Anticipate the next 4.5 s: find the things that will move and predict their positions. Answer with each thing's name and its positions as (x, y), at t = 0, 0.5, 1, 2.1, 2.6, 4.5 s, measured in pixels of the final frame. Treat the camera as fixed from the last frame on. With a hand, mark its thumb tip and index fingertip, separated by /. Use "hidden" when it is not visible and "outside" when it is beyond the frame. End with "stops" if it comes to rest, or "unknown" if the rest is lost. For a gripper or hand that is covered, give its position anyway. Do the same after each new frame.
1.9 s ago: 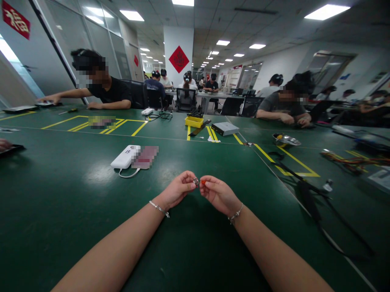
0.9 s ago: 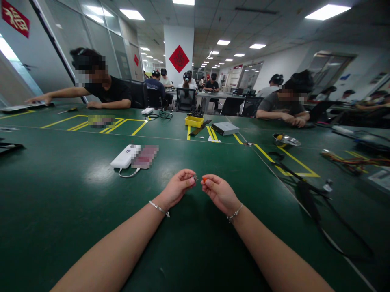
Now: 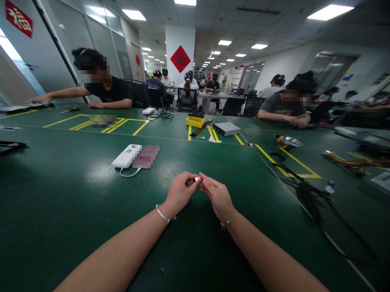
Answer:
small orange USB plug: (200, 178) (200, 180) (200, 182) hidden (276, 189) hidden
left hand: (198, 183)/(198, 180) (198, 183)/(198, 181) (200, 186)/(199, 183) (200, 197)/(203, 190) (199, 195)/(200, 180) unknown
right hand: (204, 181)/(199, 174) (204, 182)/(199, 175) (200, 182)/(197, 176) (276, 186)/(275, 183) (204, 186)/(200, 176) unknown

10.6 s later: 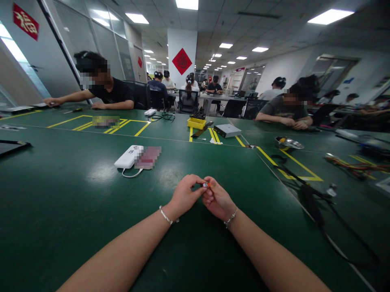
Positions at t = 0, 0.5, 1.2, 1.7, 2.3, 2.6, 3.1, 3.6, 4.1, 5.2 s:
small orange USB plug: (207, 186) (206, 185) hidden hidden hidden (274, 189) stops
left hand: (204, 188)/(206, 184) (202, 188)/(204, 185) (202, 187)/(201, 184) (196, 187)/(196, 177) (197, 189)/(198, 181) (197, 187)/(200, 181) (199, 195)/(202, 183) (200, 195)/(202, 184) unknown
right hand: (211, 180)/(207, 180) (207, 183)/(206, 181) (204, 183)/(201, 182) (264, 178)/(262, 180) (268, 179)/(269, 180) (217, 183)/(216, 174) (220, 183)/(218, 177) (267, 184)/(267, 185) (269, 181)/(267, 181) (245, 175)/(249, 168)

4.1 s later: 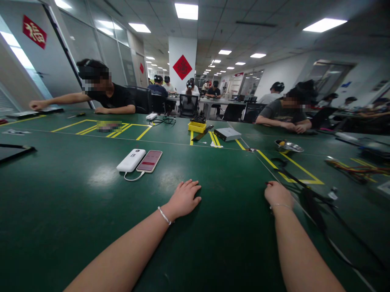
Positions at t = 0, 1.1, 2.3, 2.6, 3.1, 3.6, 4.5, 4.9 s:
small orange USB plug: (272, 192) (272, 192) hidden hidden (207, 186) stops
right hand: (269, 184)/(267, 184) (245, 179)/(249, 171) (240, 185)/(238, 185) (211, 187)/(211, 187) (208, 189)/(210, 186) stops

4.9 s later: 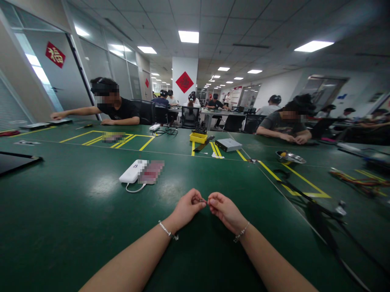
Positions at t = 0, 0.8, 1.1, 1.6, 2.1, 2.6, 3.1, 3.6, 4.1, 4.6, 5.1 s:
left hand: (206, 205)/(202, 201) (200, 202)/(203, 197) (201, 201)/(202, 197) (203, 202)/(206, 198) (201, 198)/(205, 198) (205, 208)/(205, 197) (204, 203)/(205, 196) (202, 200)/(205, 196) (205, 210)/(204, 202) (204, 207)/(205, 200) (204, 206)/(205, 199)

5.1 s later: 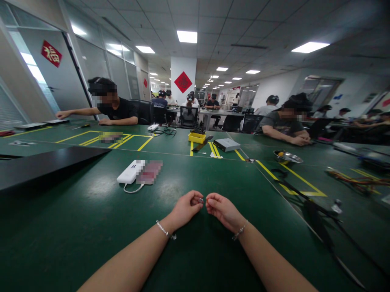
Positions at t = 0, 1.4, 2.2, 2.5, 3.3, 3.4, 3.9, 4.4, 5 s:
right hand: (209, 202)/(208, 200) (209, 201)/(208, 201) (208, 205)/(209, 201) (209, 201)/(206, 200) (212, 195)/(210, 202) (210, 199)/(209, 201) (210, 197)/(209, 203) (209, 201)/(208, 201) (203, 201)/(203, 200)

